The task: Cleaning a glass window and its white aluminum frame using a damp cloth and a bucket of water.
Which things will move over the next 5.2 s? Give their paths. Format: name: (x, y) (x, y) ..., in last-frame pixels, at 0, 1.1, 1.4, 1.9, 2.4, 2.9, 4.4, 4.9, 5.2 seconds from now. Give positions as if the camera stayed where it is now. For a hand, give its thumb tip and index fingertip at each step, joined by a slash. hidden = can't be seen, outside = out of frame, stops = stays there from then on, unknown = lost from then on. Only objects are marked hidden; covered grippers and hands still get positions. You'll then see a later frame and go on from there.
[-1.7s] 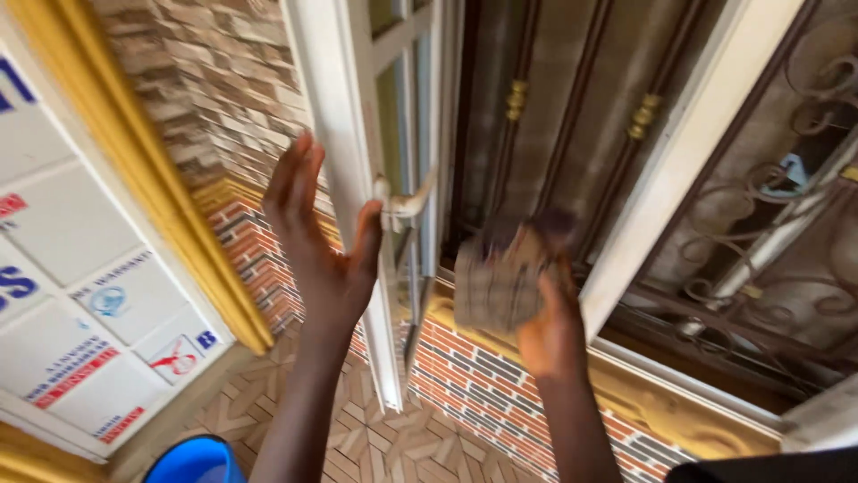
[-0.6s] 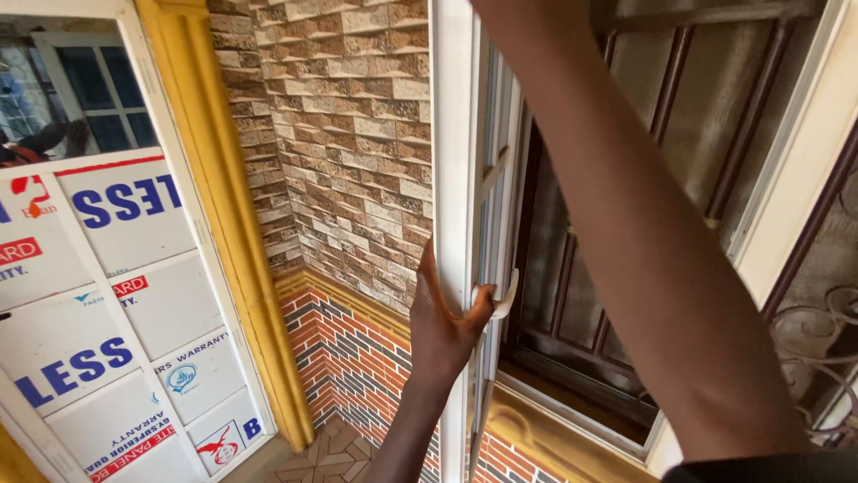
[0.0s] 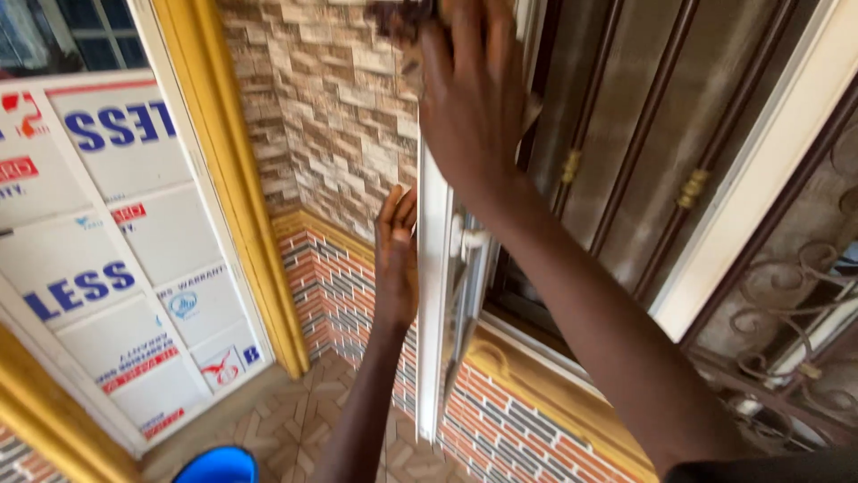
brown checked cleaning cloth: (406, 24) (419, 349) (419, 257) (419, 253) (426, 367) (427, 413) (445, 340) (439, 350) (440, 394)
white-framed glass window sash with handle: (453, 215) (446, 226) (452, 215) (459, 210) (468, 237) (494, 263) (457, 239) (442, 218) (443, 238)
left hand: (401, 230)/(398, 186) (372, 301)/(406, 280) (372, 312)/(407, 303) (369, 308)/(409, 304) (377, 320)/(411, 337) (402, 376)/(416, 392) (404, 353)/(408, 327) (408, 313)/(401, 286) (423, 332)/(403, 297)
right hand: (454, 68)/(430, 33) (411, 370)/(417, 336) (408, 285)/(418, 242) (410, 277)/(415, 237) (408, 383)/(420, 353) (410, 422)/(420, 406) (446, 342)/(457, 323) (429, 351)/(439, 335) (437, 395)/(438, 389)

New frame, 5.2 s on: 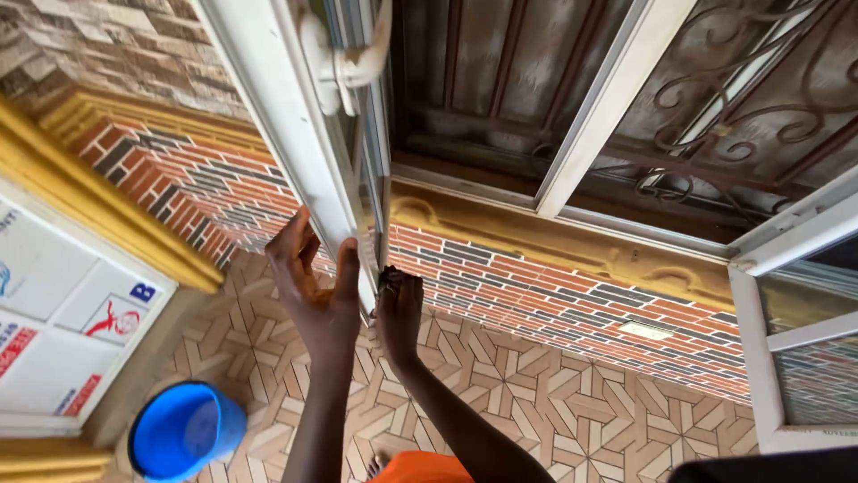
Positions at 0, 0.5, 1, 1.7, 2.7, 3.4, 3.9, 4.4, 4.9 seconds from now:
brown checked cleaning cloth: (393, 280) (384, 260) (355, 208) outside hidden hidden hidden hidden hidden
white-framed glass window sash with handle: (328, 101) (331, 111) (299, 49) outside outside outside outside outside outside
left hand: (353, 244)/(306, 212) (360, 257)/(334, 245) (318, 246)/(283, 208) (182, 58)/outside outside outside outside outside unknown
right hand: (390, 284)/(388, 276) (383, 270)/(382, 246) (346, 211)/(355, 185) outside unknown

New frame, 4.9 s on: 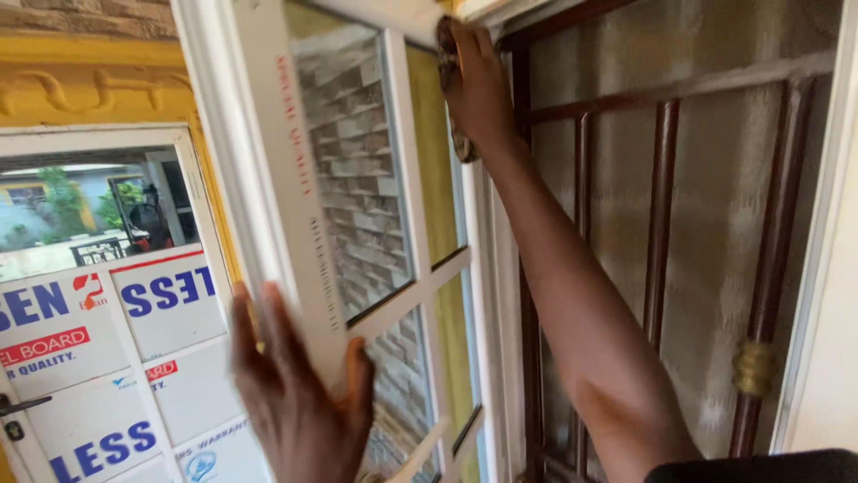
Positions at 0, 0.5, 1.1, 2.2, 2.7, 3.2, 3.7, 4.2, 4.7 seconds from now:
brown checked cleaning cloth: (453, 87) (457, 73) (469, 213) (446, 162) (458, 187) (480, 411) (457, 240) (433, 92) (470, 145)
left hand: (359, 344)/(262, 291) (372, 357)/(366, 315) (382, 342)/(369, 310) (447, 432)/(429, 407) (434, 426)/(444, 393) (432, 430)/(448, 406) (439, 443)/(450, 420) (442, 459)/(455, 435) (435, 449)/(447, 436)
right hand: (452, 64)/(448, 25) (463, 45)/(458, 14) (472, 227)/(465, 193) (441, 118)/(434, 106) (468, 206)/(458, 167) (488, 436)/(478, 390) (463, 221)/(469, 193) (434, 67)/(446, 38) (468, 152)/(472, 131)

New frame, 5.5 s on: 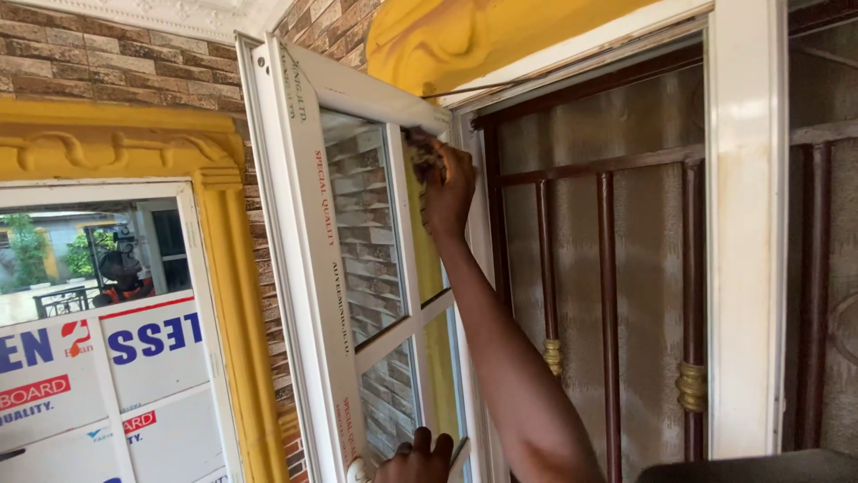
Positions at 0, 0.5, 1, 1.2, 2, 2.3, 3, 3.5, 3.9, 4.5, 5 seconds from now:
brown checked cleaning cloth: (425, 161) (434, 234) (372, 119) (377, 212) (382, 137) (402, 177) (396, 376) (459, 294) (418, 371) outside (452, 356)
white-framed glass window sash with handle: (395, 329) (384, 333) (414, 335) (417, 336) (413, 330) (419, 332) (433, 326) (421, 328) (421, 335) (421, 360) (422, 367)
left hand: (441, 461)/(434, 453) (431, 324)/(429, 283) (355, 202)/(359, 188) (330, 183)/(342, 173) (329, 224)/(338, 218) (332, 235)/(340, 233) (393, 306)/(391, 274) (368, 428)/(353, 392) (377, 451)/(367, 431) (386, 437)/(379, 418) outside/(389, 470)
right hand: (429, 169)/(433, 143) (440, 242)/(440, 225) (388, 134)/(387, 90) (386, 232)/(377, 199) (407, 158)/(389, 119) (423, 198)/(407, 164) (386, 374)/(384, 348) (462, 301)/(458, 280) (432, 385)/(427, 363) outside (461, 368)/(462, 342)

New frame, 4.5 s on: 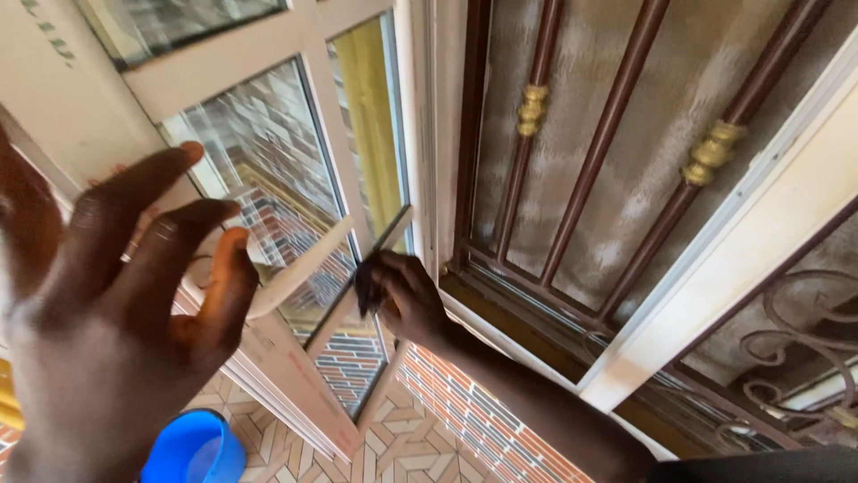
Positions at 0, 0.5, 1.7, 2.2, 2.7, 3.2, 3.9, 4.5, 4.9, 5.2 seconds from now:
brown checked cleaning cloth: (369, 284) (381, 116) (389, 252) (412, 226) (403, 274) (401, 262) (381, 303) (386, 303) (367, 361) (351, 350)
white-framed glass window sash with handle: (288, 121) (297, 132) (287, 153) (285, 168) (301, 193) (306, 205) (284, 198) (270, 212) (274, 210) (277, 210)
left hand: (233, 242)/(218, 215) (273, 301)/(251, 282) (314, 297)/(288, 260) (320, 296)/(289, 257) (325, 288)/(296, 254) (327, 296)/(299, 253) (332, 288)/(304, 247) (316, 279)/(290, 242) stops
right hand: (379, 294)/(375, 269) (396, 133)/(395, 94) (389, 255)/(381, 229) (419, 226)/(407, 223) (406, 273)/(392, 262) (407, 266)/(398, 263) (388, 307)/(371, 287) (384, 307)/(369, 281) (363, 364)/(350, 341) (375, 341)/(364, 320)

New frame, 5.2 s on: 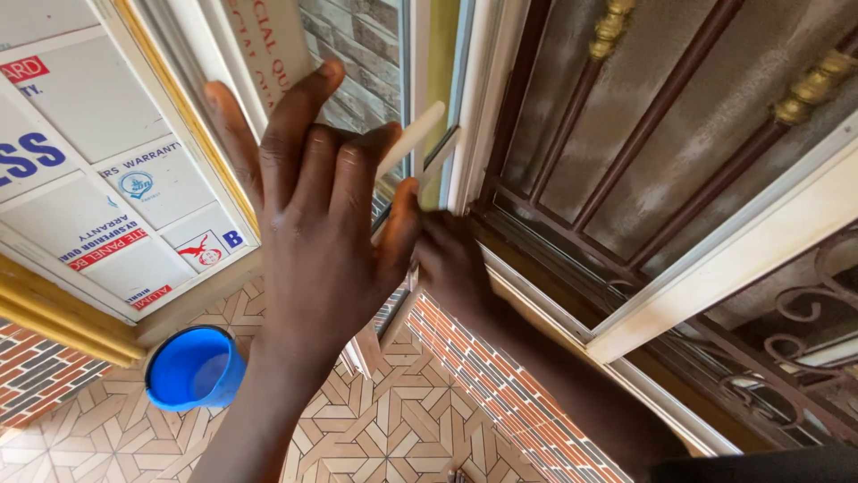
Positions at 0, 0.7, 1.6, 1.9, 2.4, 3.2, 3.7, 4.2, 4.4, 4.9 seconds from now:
brown checked cleaning cloth: (397, 266) (369, 227) (332, 101) (349, 90) outside (363, 207) (254, 232) (311, 211) (263, 215) (437, 130)
white-framed glass window sash with handle: (369, 87) (386, 33) outside outside outside (371, 19) (367, 23) (362, 24) (346, 31) (370, 30)
left hand: (410, 180)/(387, 133) (407, 202)/(396, 138) (365, 217)/(381, 176) (370, 224)/(385, 179) (364, 230)/(380, 200) (282, 210)/(210, 112) (176, 206)/(125, 137) (173, 225)/(130, 166) (194, 226)/(156, 164) (87, 309)/(46, 278)
right hand: (413, 261)/(406, 238) (362, 220)/(364, 202) (322, 122)/(352, 51) (349, 93)/(403, 29) (349, 7)/outside (373, 220)/(379, 173) (250, 229)/(238, 179) (295, 219)/(303, 162) (254, 247)/(252, 201) (450, 132)/(459, 99)

